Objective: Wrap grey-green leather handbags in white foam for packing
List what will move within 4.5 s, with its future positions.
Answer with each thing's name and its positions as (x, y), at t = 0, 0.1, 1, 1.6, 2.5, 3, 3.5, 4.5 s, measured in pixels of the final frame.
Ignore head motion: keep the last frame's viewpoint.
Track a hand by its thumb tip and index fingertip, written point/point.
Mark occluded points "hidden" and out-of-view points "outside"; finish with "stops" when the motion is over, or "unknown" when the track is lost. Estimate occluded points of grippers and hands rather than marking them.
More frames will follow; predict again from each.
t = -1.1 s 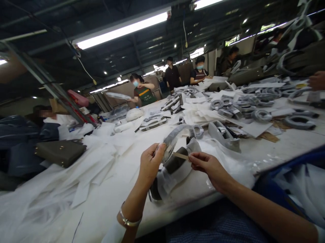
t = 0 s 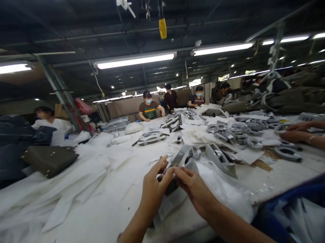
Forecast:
coiled strap in plastic wrap: (164, 172) (161, 173) (167, 171) (172, 163) (163, 174) (163, 174) (163, 171) (167, 165)
left hand: (171, 168)/(165, 157) (170, 166)/(158, 151) (173, 170)/(175, 164) (171, 176)/(175, 165) (172, 170)/(165, 166) (172, 170)/(166, 166) (170, 168)/(165, 164) (171, 175)/(168, 166)
right hand: (175, 168)/(171, 171) (174, 168)/(171, 170) (176, 172)/(175, 172) (176, 167)/(175, 172) (195, 163)/(192, 163) (226, 158)/(227, 161) (233, 171)/(234, 175) (174, 170)/(177, 178)

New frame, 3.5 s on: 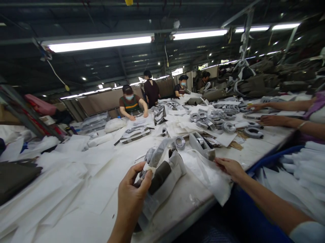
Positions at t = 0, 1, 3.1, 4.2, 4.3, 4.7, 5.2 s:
coiled strap in plastic wrap: (143, 175) (148, 167) hidden hidden hidden hidden hidden
brown hang tag with string: hidden hidden hidden (214, 161) (215, 164) (206, 162) (210, 159)
left hand: (150, 171)/(145, 166) (152, 178)/(149, 167) (150, 162)/(146, 153) (210, 131)/(210, 134) (206, 129)/(210, 133) (209, 137)/(210, 139) (178, 137)/(177, 140)
right hand: (213, 158)/(214, 160) (155, 173)/(159, 180) (240, 119)/(240, 123) (220, 119)/(218, 122) (221, 120)/(218, 124) (228, 124)/(224, 128) (222, 156)/(219, 154)

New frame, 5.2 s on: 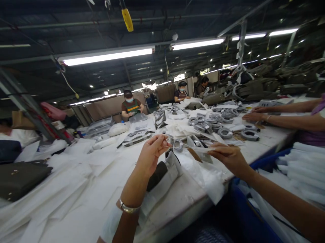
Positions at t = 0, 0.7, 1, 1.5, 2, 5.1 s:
grey-green handbag wrapped in white foam: (158, 177) (158, 177) (158, 177) (158, 177) (158, 177) (139, 130)
brown hang tag with string: (195, 155) (173, 188) (173, 196) (149, 195) (142, 200) hidden
left hand: (166, 136)/(166, 139) (159, 147)/(162, 149) (129, 161)/(130, 160) (136, 188)/(140, 183) (115, 181)/(117, 185) (135, 136)/(132, 134)
right hand: (208, 153)/(207, 153) (168, 163)/(163, 158) (155, 177)/(157, 184) (134, 181)/(138, 190) (142, 190)/(142, 185) unknown

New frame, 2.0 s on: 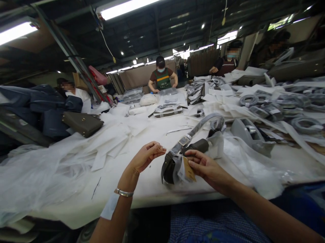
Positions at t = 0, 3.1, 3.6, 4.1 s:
grey-green handbag wrapped in white foam: (184, 157) (173, 102) stops
left hand: (160, 145)/(161, 149) (167, 108)/(165, 105) (189, 118)/(191, 110) (198, 135)/(197, 130)

